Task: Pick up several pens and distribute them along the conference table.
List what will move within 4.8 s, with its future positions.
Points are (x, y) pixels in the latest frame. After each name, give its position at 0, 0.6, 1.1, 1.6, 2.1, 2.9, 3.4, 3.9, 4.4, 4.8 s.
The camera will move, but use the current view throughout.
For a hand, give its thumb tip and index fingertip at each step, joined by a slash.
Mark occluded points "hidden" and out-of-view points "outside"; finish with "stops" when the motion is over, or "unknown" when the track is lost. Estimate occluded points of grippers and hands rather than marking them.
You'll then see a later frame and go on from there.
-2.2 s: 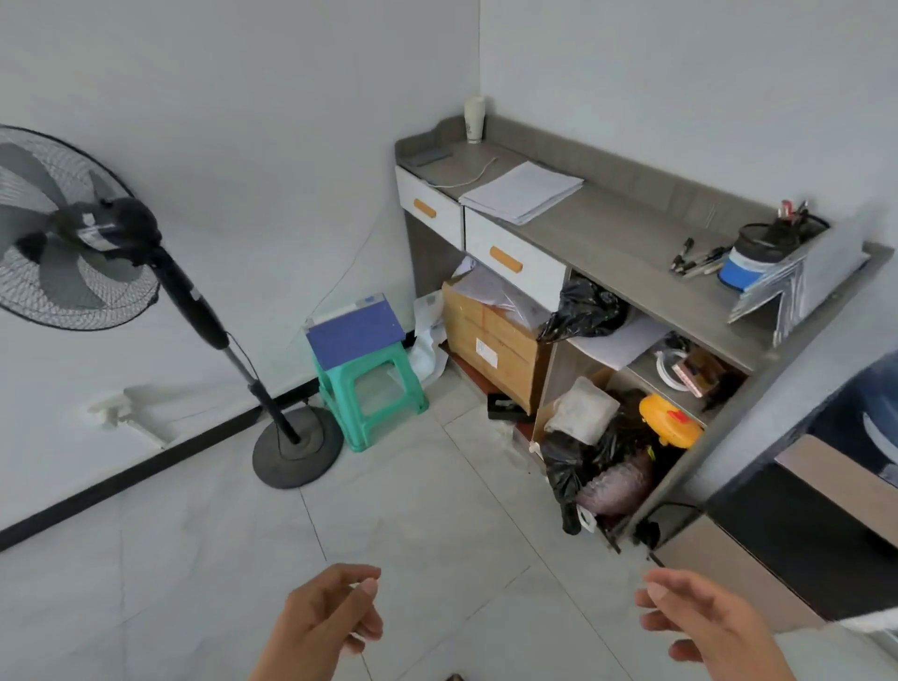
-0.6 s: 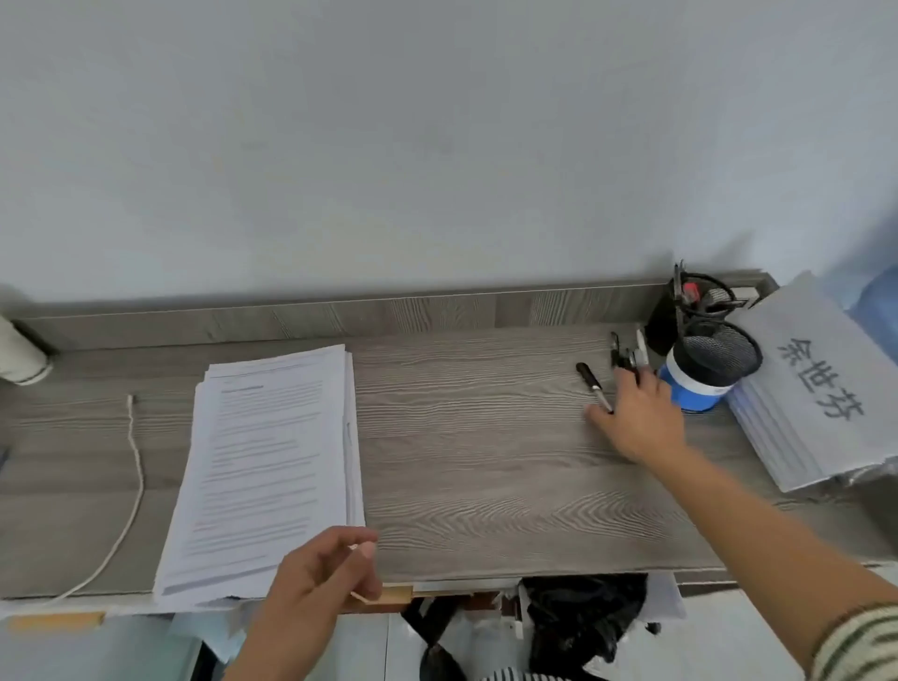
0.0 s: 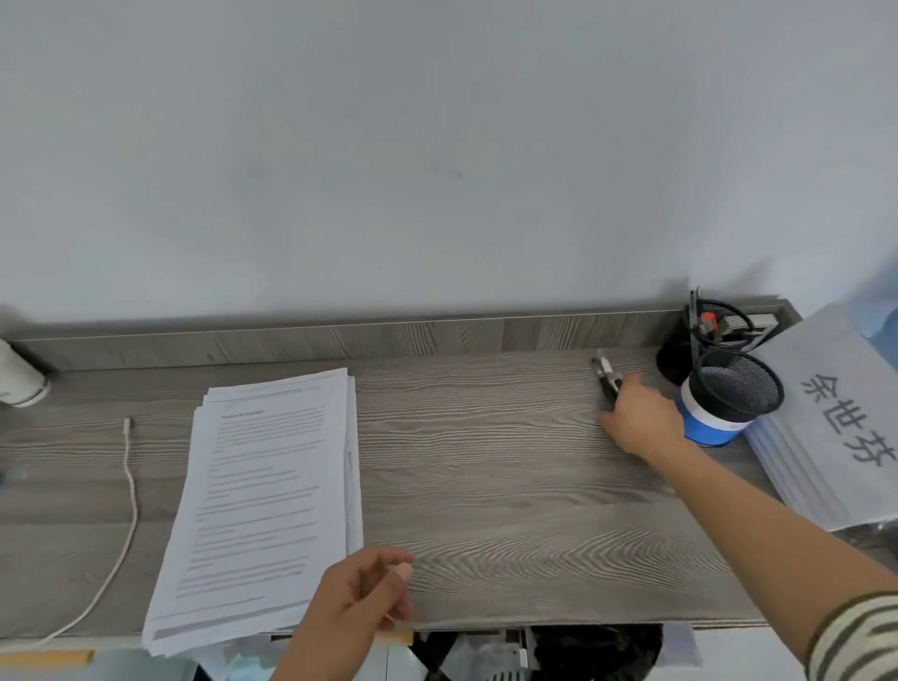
bunch of pens: (609, 382) (498, 451) (498, 475) (557, 423) (501, 424) (361, 505) outside hidden hidden hidden
left hand: (401, 572)/(414, 568) (497, 414)/(497, 426) (500, 452)/(496, 464) (424, 391)/(436, 406) (469, 413)/(457, 389) (325, 423)/(321, 430) outside unknown
right hand: (603, 415)/(629, 399) (502, 468)/(509, 459) (490, 487)/(498, 474) (514, 427)/(543, 450) (487, 456)/(520, 465) (366, 570)/(402, 569) outside outside unknown

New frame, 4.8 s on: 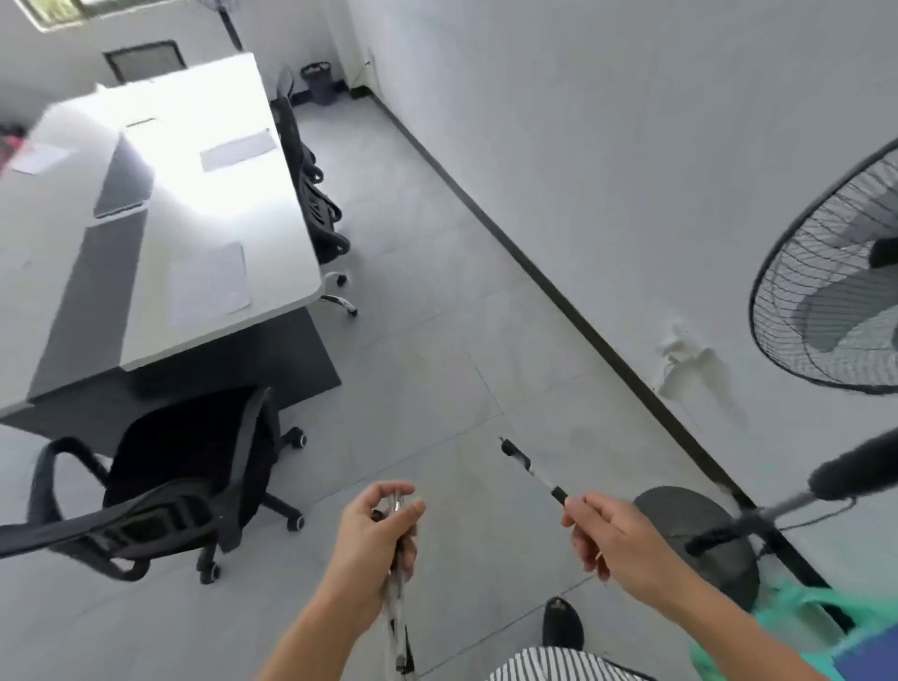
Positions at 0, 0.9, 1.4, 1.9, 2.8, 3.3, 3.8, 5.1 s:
bunch of pens: (396, 590) (167, 379) (138, 305) (126, 295) (196, 217) (313, 209) (343, 172) (310, 81)
black and white click pen: (535, 472) (320, 290) (279, 252) (268, 267) (276, 274) stops
clear pen with black grip: hidden hidden hidden hidden (204, 201) (409, 136) (434, 102) (351, 43)
left hand: (424, 508)/(420, 499) (166, 337)/(165, 334) (133, 278)/(131, 280) (122, 273)/(122, 275) (201, 178)/(199, 189) (326, 182)/(327, 185) (353, 153)/(354, 155) (301, 71)/(302, 73)
right hand: (567, 502)/(567, 535) (339, 302)/(336, 313) (292, 252)/(295, 262) (276, 267)/(284, 270) (208, 215)/(208, 219) (428, 183)/(422, 186) (448, 141)/(442, 142) (365, 55)/(362, 57)

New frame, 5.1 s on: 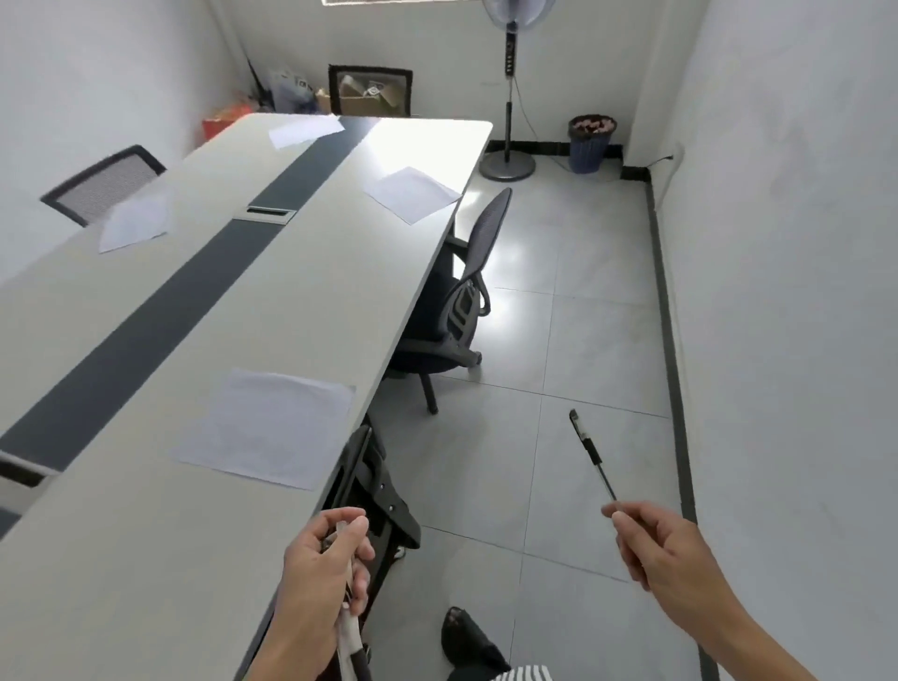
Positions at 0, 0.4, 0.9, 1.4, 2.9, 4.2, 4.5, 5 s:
bunch of pens: (347, 625) (252, 532) (227, 499) (217, 515) (514, 257) (515, 121) (488, 123) (475, 129)
clear pen with black grip: (595, 458) (432, 359) (309, 329) (317, 356) stops
pen with black cap: hidden hidden hidden hidden (605, 213) (551, 90) (491, 105) (440, 155)
left hand: (367, 522)/(369, 519) (248, 452)/(251, 452) (178, 455)/(182, 453) (153, 479)/(160, 479) (506, 214)/(511, 225) (495, 108)/(499, 111) (463, 112)/(465, 116) (441, 125)/(445, 127)
right hand: (618, 521)/(601, 525) (460, 395)/(451, 404) (331, 335)/(335, 342) (336, 368)/(338, 356) (607, 239)/(602, 238) (565, 101)/(562, 102) (505, 109)/(506, 111) (454, 153)/(451, 156)

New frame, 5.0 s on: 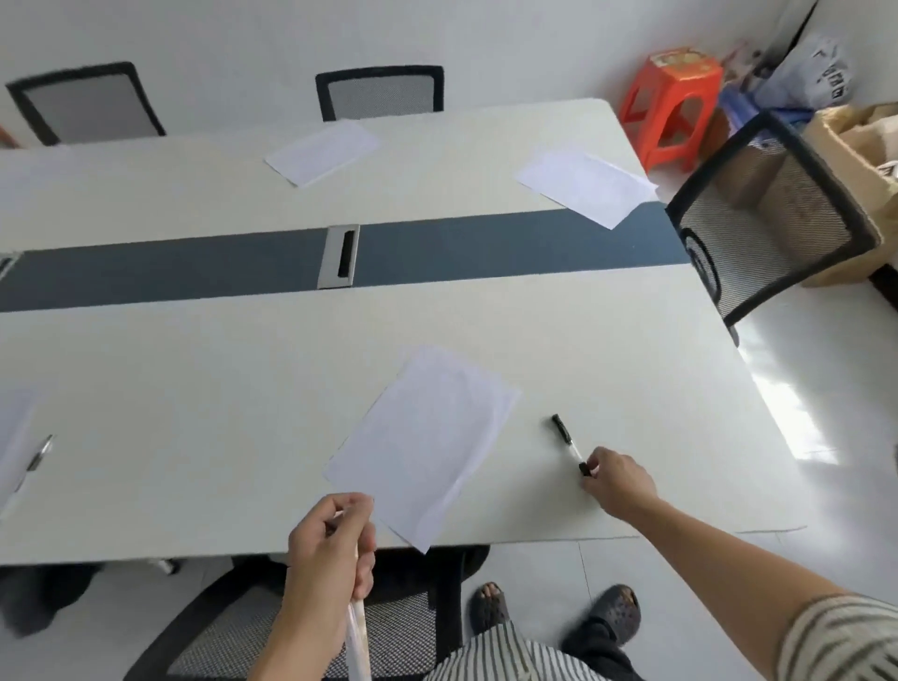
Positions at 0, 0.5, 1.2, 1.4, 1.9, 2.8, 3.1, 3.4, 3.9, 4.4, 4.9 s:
bunch of pens: (356, 621) (447, 547) outside outside outside outside outside (891, 90) (800, 70) (805, 63) (785, 99)
clear pen with black grip: hidden hidden (865, 564) outside outside outside outside outside (774, 57) (649, 81) (588, 144)
left hand: (372, 500)/(376, 511) (422, 432)/(438, 437) (864, 444)/(888, 466) outside outside outside outside (856, 59)/(862, 62) (758, 52)/(761, 55) (766, 59)/(762, 61) (747, 107)/(741, 100)
right hand: (587, 475)/(591, 467) (589, 481)/(595, 484) outside outside outside outside outside outside (808, 46)/(823, 47) (684, 65)/(694, 57) (616, 133)/(622, 122)

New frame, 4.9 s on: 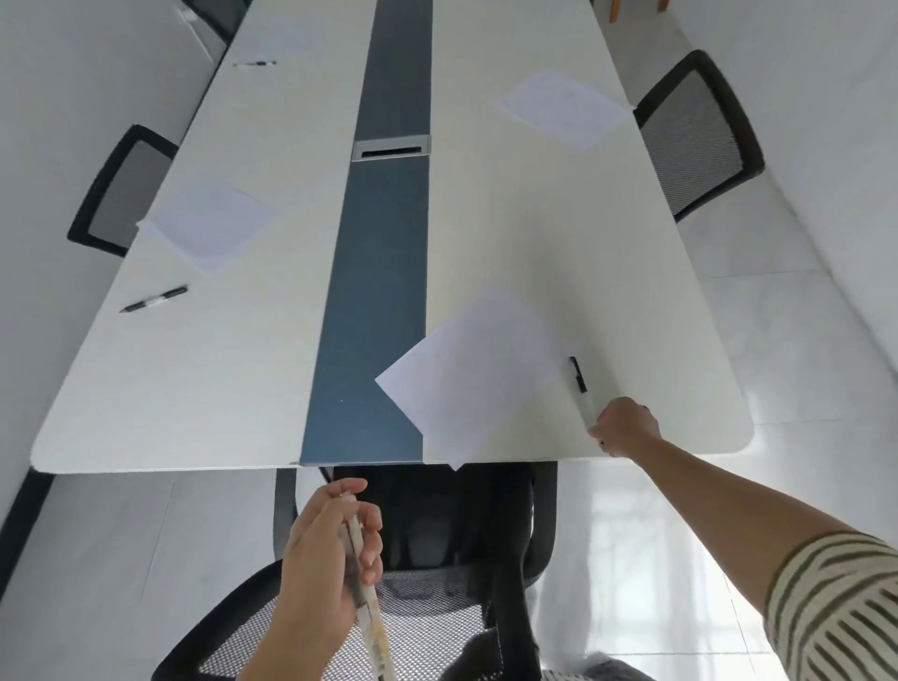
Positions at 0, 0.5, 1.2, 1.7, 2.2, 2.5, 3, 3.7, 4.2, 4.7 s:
bunch of pens: (365, 590) (493, 510) hidden hidden hidden hidden hidden hidden hidden hidden
cream white pen: hidden hidden outside outside outside outside outside (601, 46) (569, 70) (575, 74)
white pen with grey grip: hidden hidden outside outside outside outside (789, 66) (769, 36) (754, 15) outside
left hand: (358, 497)/(373, 487) (477, 437)/(490, 405) outside outside outside outside (755, 27)/(755, 30) (682, 25)/(678, 27) (697, 23)/(687, 23) outside
right hand: (601, 435)/(608, 434) (615, 451)/(617, 449) outside outside outside outside outside (621, 38)/(621, 46) (594, 60)/(589, 61) outside

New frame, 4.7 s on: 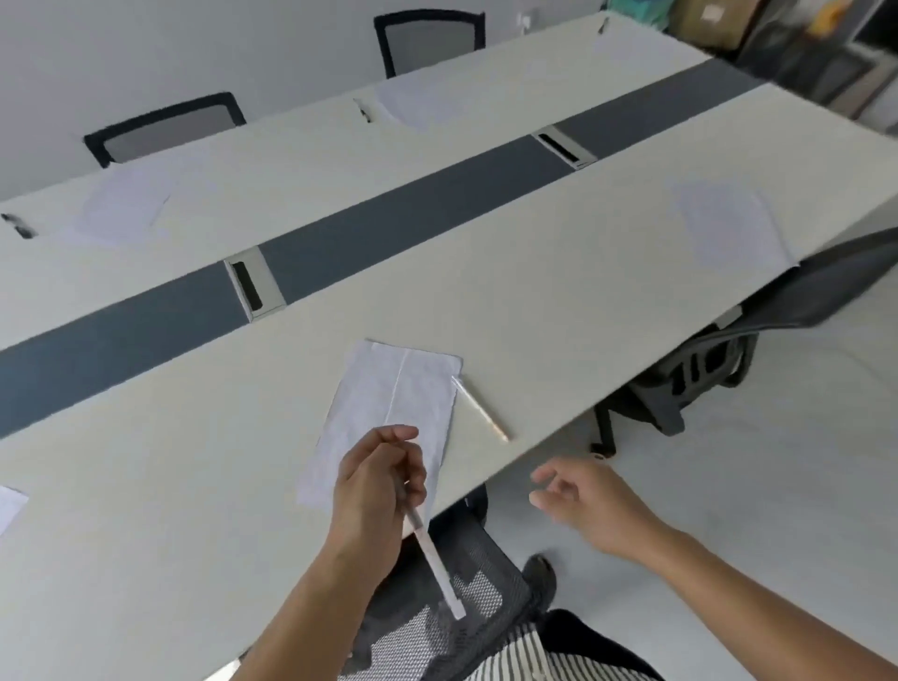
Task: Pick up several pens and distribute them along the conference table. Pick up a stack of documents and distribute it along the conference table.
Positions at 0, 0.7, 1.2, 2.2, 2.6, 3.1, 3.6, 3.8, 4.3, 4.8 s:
white pen with grey grip: (429, 555) (859, 473) outside (800, 193) (784, 195) (788, 201) (788, 201) (788, 201) (788, 201) hidden
left hand: (400, 462)/(418, 441) (870, 433)/(887, 444) outside (800, 211)/(797, 214) (822, 246)/(823, 243) (821, 248)/(829, 245) outside outside outside outside
right hand: (532, 495)/(532, 487) outside outside (823, 200)/(822, 211) (809, 206)/(810, 212) outside outside outside outside outside

